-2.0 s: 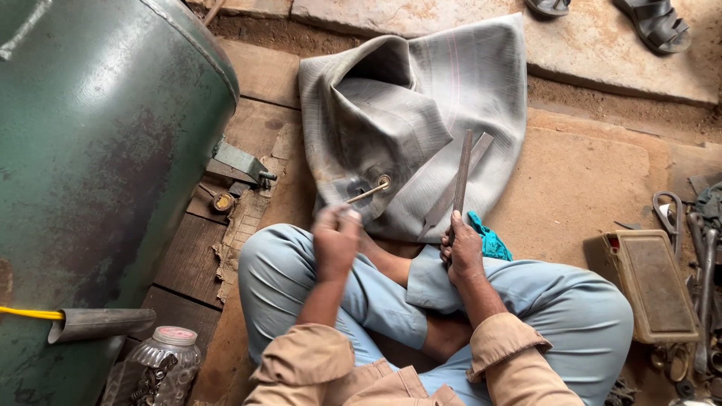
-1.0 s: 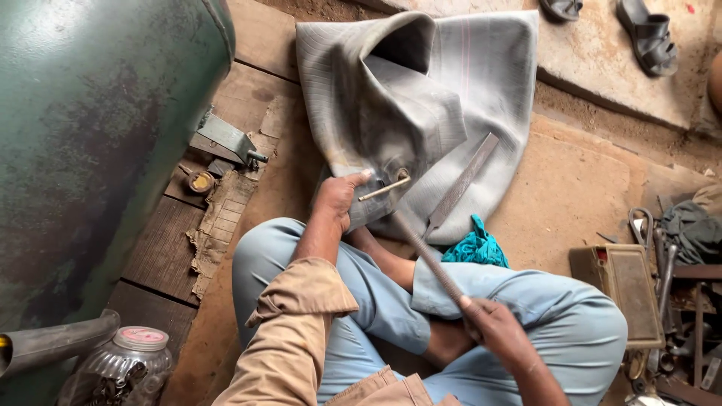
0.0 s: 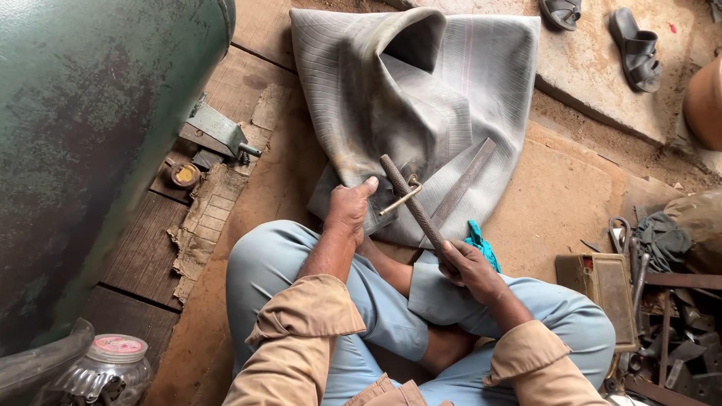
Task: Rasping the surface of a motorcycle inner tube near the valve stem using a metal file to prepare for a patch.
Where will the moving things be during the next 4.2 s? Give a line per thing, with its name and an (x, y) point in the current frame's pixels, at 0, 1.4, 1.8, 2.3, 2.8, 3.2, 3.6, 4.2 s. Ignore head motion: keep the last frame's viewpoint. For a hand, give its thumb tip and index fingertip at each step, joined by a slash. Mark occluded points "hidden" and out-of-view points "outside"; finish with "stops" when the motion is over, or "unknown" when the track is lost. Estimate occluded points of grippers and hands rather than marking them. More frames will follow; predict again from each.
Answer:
half-round metal file: (415, 211) (519, 309) (583, 212) (439, 254) (403, 165) (401, 170) (399, 191) (404, 199)
gray rubber inner tube: (413, 122) (433, 128) (431, 128) (424, 124) (421, 123) (420, 119) stops
right hand: (445, 241)/(446, 260) (523, 306)/(506, 316) (573, 271)/(526, 253) (461, 302)/(453, 303) (412, 218)/(409, 212) (415, 220)/(412, 232) (414, 233)/(415, 239) (423, 245)/(423, 252)

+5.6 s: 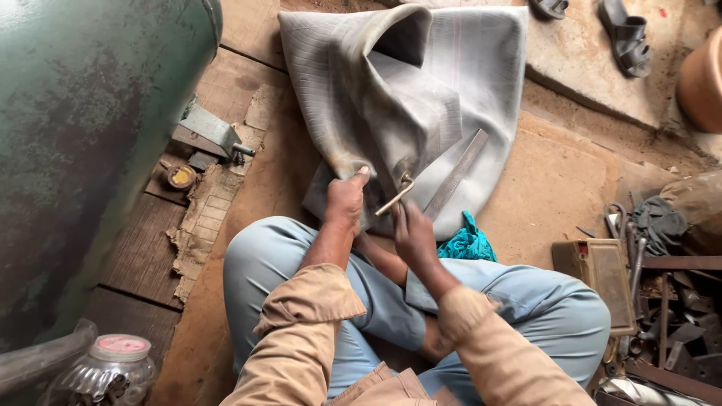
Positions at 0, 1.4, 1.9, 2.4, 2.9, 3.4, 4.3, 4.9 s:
half-round metal file: (386, 176) (385, 151) (389, 159) (385, 170) (385, 181) (389, 180) (397, 199) (404, 203)
right hand: (399, 209)/(401, 215) (401, 207)/(399, 211) (404, 213)/(402, 223) (404, 218)/(405, 225) (404, 222)/(406, 231) (408, 223)/(409, 229) (418, 237)/(421, 244) (420, 247)/(415, 262)

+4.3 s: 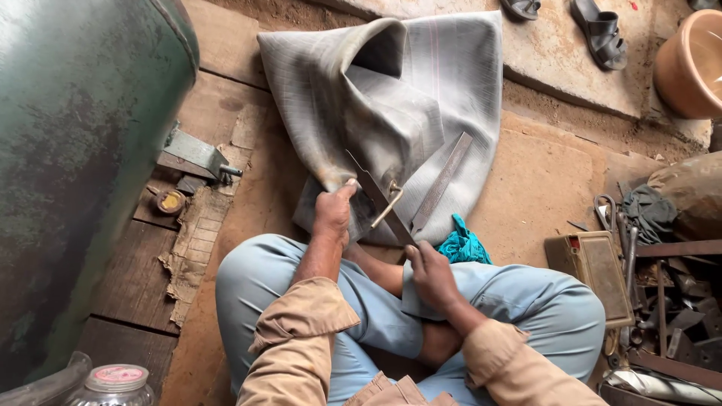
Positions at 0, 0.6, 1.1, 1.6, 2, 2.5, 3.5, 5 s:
half-round metal file: (384, 208) (392, 211) (373, 189) (374, 183) (423, 254) (443, 206) (409, 179) (458, 172)
gray rubber inner tube: (382, 127) (380, 127) (382, 127) (383, 128) (386, 128) (393, 126) (404, 101) (396, 128)
left hand: (353, 181)/(358, 182) (353, 179)/(358, 183) (352, 180)/(359, 184) (352, 181)/(357, 183) (349, 179)/(354, 178) (347, 174)/(356, 175) (348, 162)/(359, 162) (365, 202)/(366, 199)
right hand: (407, 245)/(411, 251) (410, 254)/(407, 269) (395, 236)/(398, 245) (397, 229)/(400, 238) (453, 290)/(455, 312) (455, 253)/(448, 270) (428, 215)/(417, 222) (450, 234)/(444, 214)

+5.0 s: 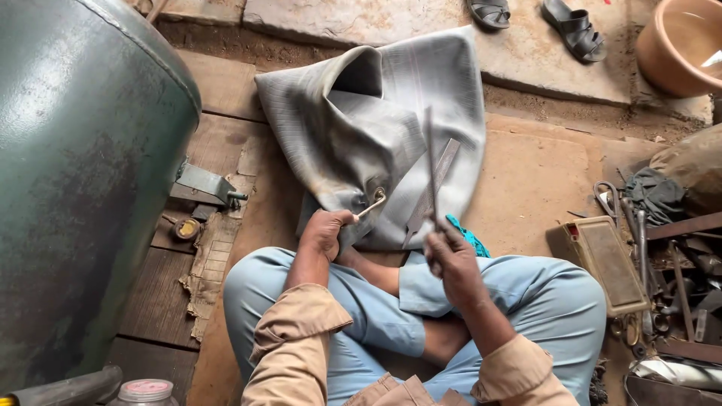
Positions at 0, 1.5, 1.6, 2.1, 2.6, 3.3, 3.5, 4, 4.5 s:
half-round metal file: (432, 178) (431, 200) (426, 195) (406, 249) (370, 211) (371, 206) (371, 209) (348, 178) (350, 184)
gray rubber inner tube: (375, 144) (376, 140) (379, 140) (372, 142) (363, 140) (358, 141) stops
left hand: (354, 217)/(355, 214) (346, 202)/(352, 198) (348, 205)/(352, 202) (341, 202)/(345, 192) (339, 206)/(341, 199) (342, 210)/(344, 207) stops
right hand: (431, 238)/(426, 220) (443, 237)/(424, 244) (440, 241)/(428, 242) (435, 296)/(427, 294) (391, 251)/(385, 243) (395, 242)/(391, 256) (397, 249)/(395, 267) (371, 223)/(369, 240) (376, 234)/(375, 254)

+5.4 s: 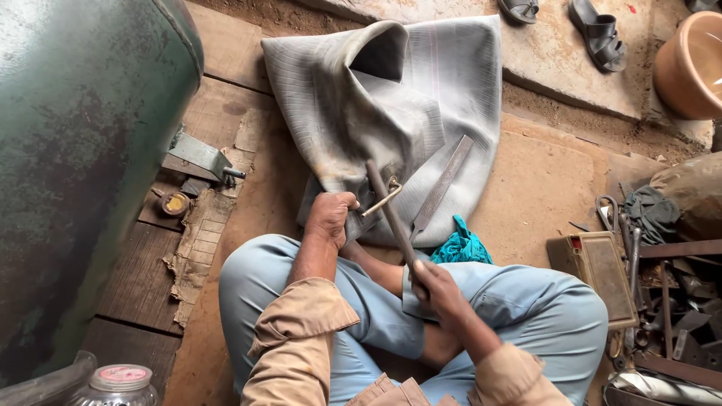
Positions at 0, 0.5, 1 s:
half-round metal file: (393, 222) (388, 214) (389, 188)
right hand: (415, 259)/(411, 276) (412, 249)/(414, 272) (411, 232)/(410, 252)

